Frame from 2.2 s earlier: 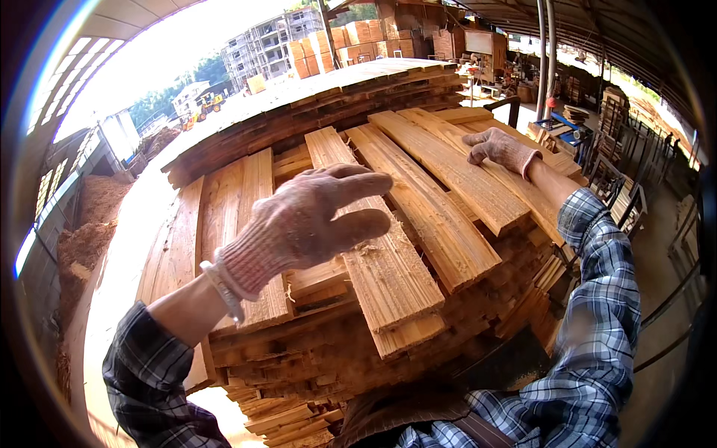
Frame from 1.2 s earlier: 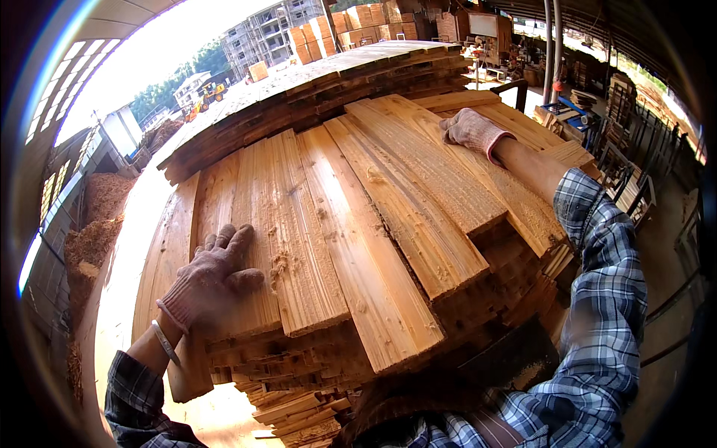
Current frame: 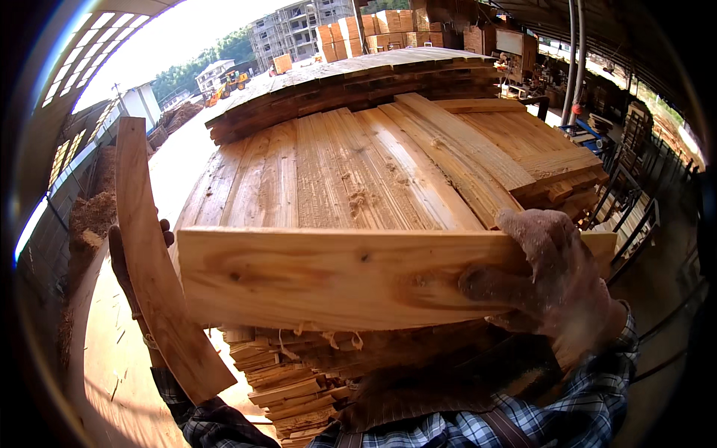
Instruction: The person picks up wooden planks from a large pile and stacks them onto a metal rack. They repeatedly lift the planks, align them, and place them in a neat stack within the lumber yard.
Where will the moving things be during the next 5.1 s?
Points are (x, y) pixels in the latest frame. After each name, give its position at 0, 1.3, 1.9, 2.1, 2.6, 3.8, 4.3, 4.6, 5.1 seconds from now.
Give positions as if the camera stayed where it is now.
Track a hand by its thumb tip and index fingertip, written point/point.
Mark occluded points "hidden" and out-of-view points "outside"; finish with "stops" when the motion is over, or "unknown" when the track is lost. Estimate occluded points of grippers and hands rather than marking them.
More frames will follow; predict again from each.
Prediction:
knotty wooden plank: (381, 278) (287, 116) (263, 147) (263, 147) (263, 147) hidden hidden hidden hidden
thin wooden plank: (148, 263) (184, 292) (190, 280) (209, 193) (225, 235) hidden hidden hidden hidden
left hand: (113, 229)/(150, 210) (131, 236)/(160, 227) (131, 220)/(158, 212) (122, 179)/(134, 171) (259, 404)/(261, 395) outside (305, 416)/(304, 418) (283, 423)/(285, 428) (244, 381)/(242, 385)
right hand: (495, 303)/(465, 272) (297, 128)/(282, 120) (233, 170)/(236, 149) (183, 232)/(183, 169) (357, 213)/(322, 189) (391, 413)/(390, 402) (356, 401)/(362, 395) (323, 404)/(328, 400) (293, 346)/(291, 348)

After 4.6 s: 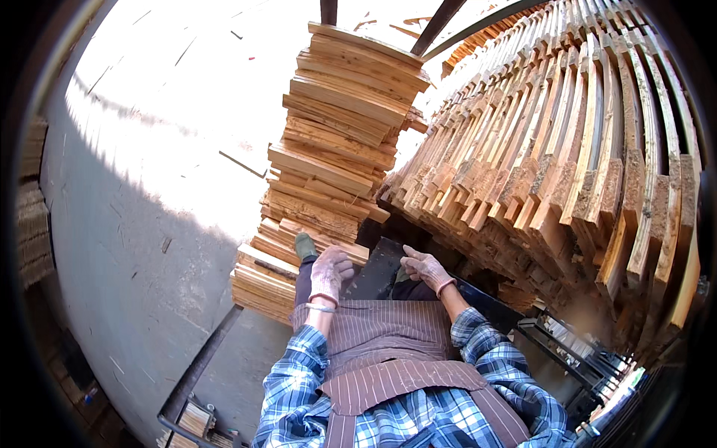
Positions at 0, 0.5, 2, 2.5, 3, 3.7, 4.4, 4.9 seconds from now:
bundle of pale planks: (356, 84) (356, 84) (362, 83) (333, 106) (331, 120) (311, 157) hidden hidden
left hand: (335, 250)/(330, 258) (312, 143)/(305, 148) (373, 111)/(357, 100) (317, 114)/(320, 122) (304, 123)/(305, 129) (268, 166)/(284, 166) unknown
right hand: (405, 261)/(404, 250) (412, 147)/(410, 149) (420, 79)/(417, 81) (367, 129)/(381, 133) (349, 121)/(354, 115) (326, 158)/(342, 148) unknown

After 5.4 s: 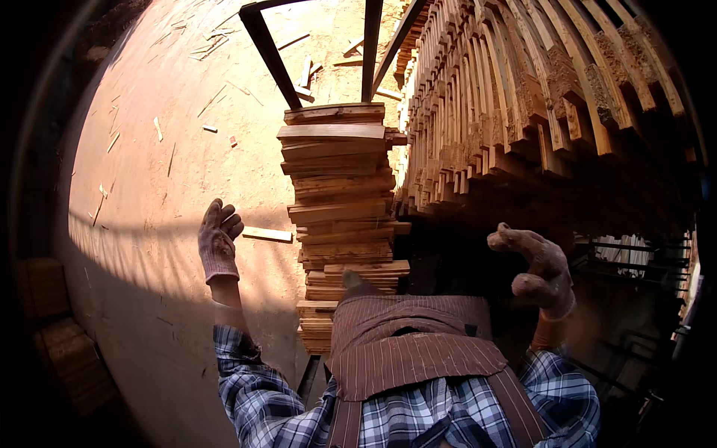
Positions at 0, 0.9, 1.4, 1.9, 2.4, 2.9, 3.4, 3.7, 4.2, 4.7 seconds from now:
bundle of mixed planks: (334, 151) (335, 145) (334, 162) (326, 186) (320, 196) (328, 201) (325, 214) (346, 229) (382, 261) (399, 255)
left hand: (214, 205)/(221, 201) (334, 171)/(333, 170) (340, 191)/(327, 186) (327, 224)/(323, 224) (294, 244)/(301, 241) (303, 242)/(311, 241) (289, 269)/(301, 267) (304, 270)/(316, 269) (336, 273)/(347, 276) (363, 258)/(363, 258)
right hand: (519, 303)/(506, 229) (391, 127)/(386, 119) (375, 179)/(380, 171) (360, 191)/(372, 195) (344, 203)/(349, 202) (343, 194)/(342, 199) (346, 219)/(344, 206) (373, 236)/(367, 226) (400, 285)/(395, 282) (406, 294)/(405, 289)

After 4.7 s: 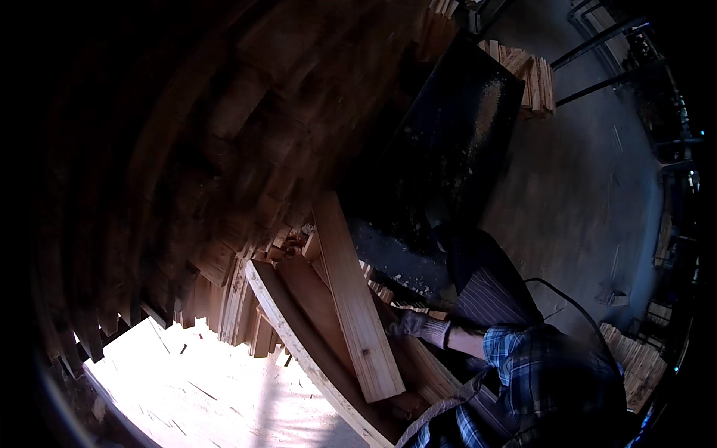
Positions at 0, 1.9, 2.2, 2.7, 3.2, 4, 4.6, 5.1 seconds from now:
narrow wooden plank: hidden hidden hidden hidden (391, 194) (429, 252) hidden hidden

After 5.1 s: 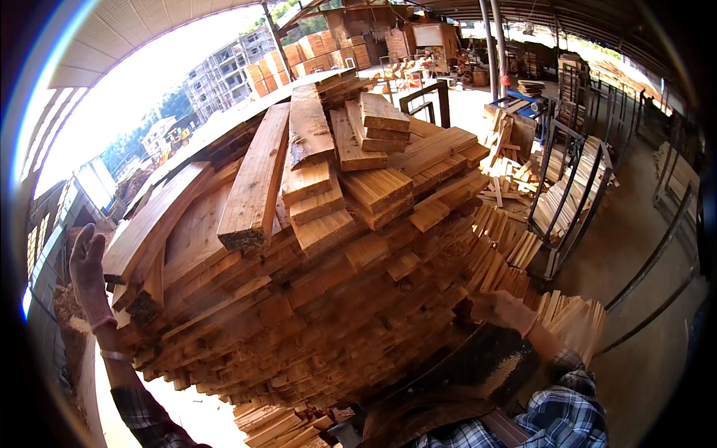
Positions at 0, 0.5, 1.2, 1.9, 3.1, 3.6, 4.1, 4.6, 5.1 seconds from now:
bundle of mixed planks: (342, 157) (331, 159) (354, 150) (356, 155) (392, 142) hidden hidden hidden hidden
thick wooden beam: (258, 174) (239, 183) (240, 181) (221, 205) (318, 146) (318, 146) (318, 146) (235, 206) (210, 235)
wide smooth plank: hidden hidden (346, 142) (346, 142) (346, 142) (346, 142) (421, 90) (432, 104) (390, 130)
wide sawdusty plank: hidden hidden hidden hidden (391, 124) (356, 151) stops
rough-edged plank: (309, 125) (309, 125) (309, 125) (309, 125) (309, 125) (309, 125) (296, 186) (281, 203) (281, 203)
left hand: (95, 235)/(89, 226) (253, 180)/(231, 164) (258, 176)/(231, 162) (228, 170)/(207, 150) (407, 159)/(397, 136) (257, 178)/(227, 169) (311, 207)/(285, 190) (189, 255)/(176, 238) (196, 323)/(174, 310)
right hand: (476, 312)/(469, 296) (394, 92)/(402, 102) (407, 108)/(403, 115) (412, 111)/(407, 114) (431, 108)/(424, 110) (418, 94)/(420, 87) (414, 90)/(409, 87) (433, 104)/(432, 107) (390, 127)/(391, 109)

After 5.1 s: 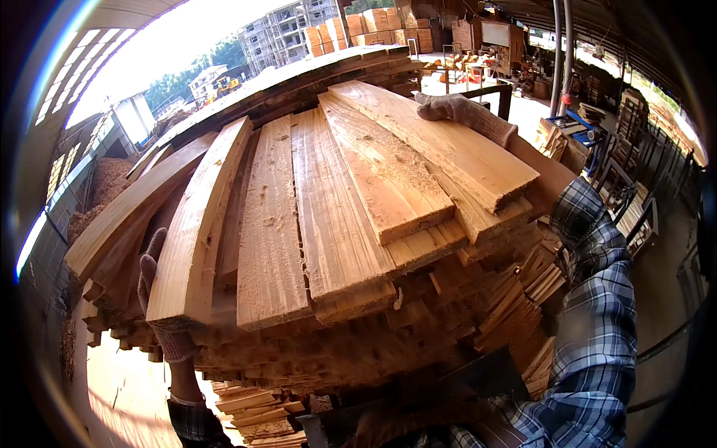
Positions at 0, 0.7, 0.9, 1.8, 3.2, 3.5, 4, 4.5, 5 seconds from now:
thick wooden beam: (199, 218) (202, 203) (197, 206) (198, 218) (180, 205) stops
wide smooth plank: (437, 140) (491, 153) (473, 162) hidden hidden hidden hidden hidden hidden
wide sawdusty plank: (387, 168) (387, 168) (387, 168) (387, 168) (436, 109) (508, 137) (484, 135) hidden hidden
rough-edged plank: (269, 218) (269, 218) (269, 218) (269, 218) (247, 198) (268, 187) (268, 188) (112, 160) (128, 207)
plank with small knots: (453, 157) (453, 157) (453, 157) (453, 157) (453, 157) (453, 157) (453, 157) (433, 135) (465, 138)
left hand: (172, 309)/(152, 290) (167, 285)/(152, 261) (166, 290)/(148, 264) (143, 324)/(154, 293) (186, 269)/(226, 286) (216, 247)/(239, 288) (207, 253)/(234, 276) (48, 214)/(64, 214) (327, 282)/(287, 209)
right hand: (439, 131)/(446, 105) (462, 139)/(456, 130) (443, 137)/(435, 131) (356, 179)/(350, 110) (474, 92)/(474, 83) (527, 133)/(513, 117) (489, 138)/(485, 120) (424, 153)/(434, 129) (440, 128)/(442, 116)

